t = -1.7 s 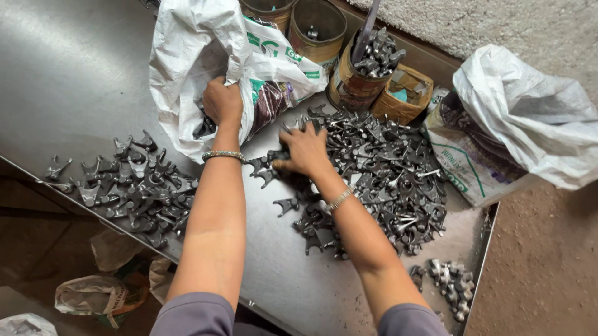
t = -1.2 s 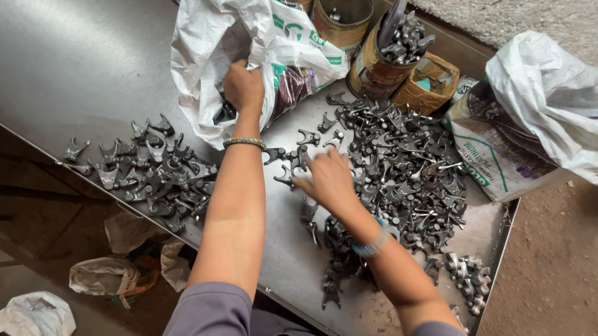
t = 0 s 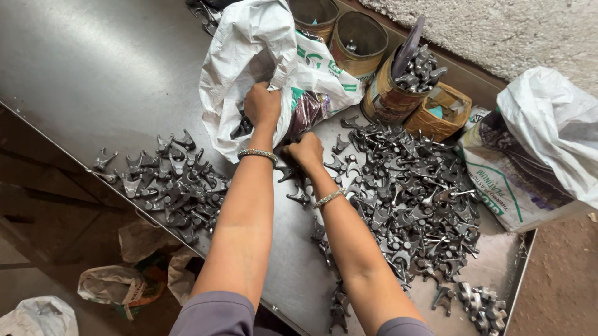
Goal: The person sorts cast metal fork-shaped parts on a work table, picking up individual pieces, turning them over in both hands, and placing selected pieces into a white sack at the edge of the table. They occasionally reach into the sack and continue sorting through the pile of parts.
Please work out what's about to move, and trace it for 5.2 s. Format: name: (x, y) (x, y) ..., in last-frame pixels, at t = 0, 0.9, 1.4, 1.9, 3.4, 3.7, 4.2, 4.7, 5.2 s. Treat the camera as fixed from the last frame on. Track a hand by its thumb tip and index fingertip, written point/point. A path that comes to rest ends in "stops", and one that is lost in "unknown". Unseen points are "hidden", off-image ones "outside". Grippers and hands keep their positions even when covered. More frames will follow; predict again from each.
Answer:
white woven sack of metal parts: (268, 76) (275, 91) (296, 145) (303, 185) stops
cast metal fork: hidden (336, 311) (336, 311) (336, 311) (373, 316) (369, 319) (288, 277) (206, 212) hidden
cast metal fork: hidden hidden hidden hidden hidden hidden hidden (399, 313) (363, 316)
left hand: (275, 78)/(272, 79) (283, 88)/(276, 94) (340, 156)/(317, 162) (334, 330)/(331, 266) (368, 303)/(369, 297) (363, 297)/(363, 300) (299, 284)/(293, 279) (217, 208)/(206, 199) (294, 232)/(288, 231)
right hand: (276, 144)/(292, 140) (320, 226)/(322, 209) (377, 314)/(394, 293) (369, 297)/(383, 293) (393, 309)/(382, 309) (387, 317)/(374, 317) (377, 320)/(400, 304) (379, 329)/(392, 316) (354, 334)/(375, 324)

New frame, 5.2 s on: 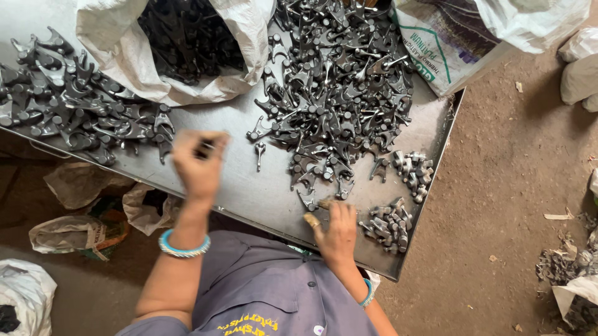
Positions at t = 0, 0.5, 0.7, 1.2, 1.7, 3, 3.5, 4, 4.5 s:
cast metal fork: (313, 201) (328, 204) (330, 205) (328, 203) (318, 205) (168, 169) stops
cast metal fork: hidden hidden hidden hidden hidden (313, 208) (343, 187) stops
left hand: (228, 135)/(221, 134) (311, 204)/(316, 184) (319, 206)/(321, 193) (319, 199)/(318, 190) (317, 199)/(314, 193) (309, 176)/(308, 163) (330, 177)/(334, 162) (335, 179)/(334, 173) (332, 183)/(333, 176)
right hand: (308, 217)/(325, 205) (341, 205)/(339, 201) (344, 204)/(339, 201) (340, 206)/(337, 198) (326, 206)/(329, 200) (315, 219)/(320, 201) (353, 188)/(352, 181) (358, 181)/(349, 178) (356, 190)/(354, 185)

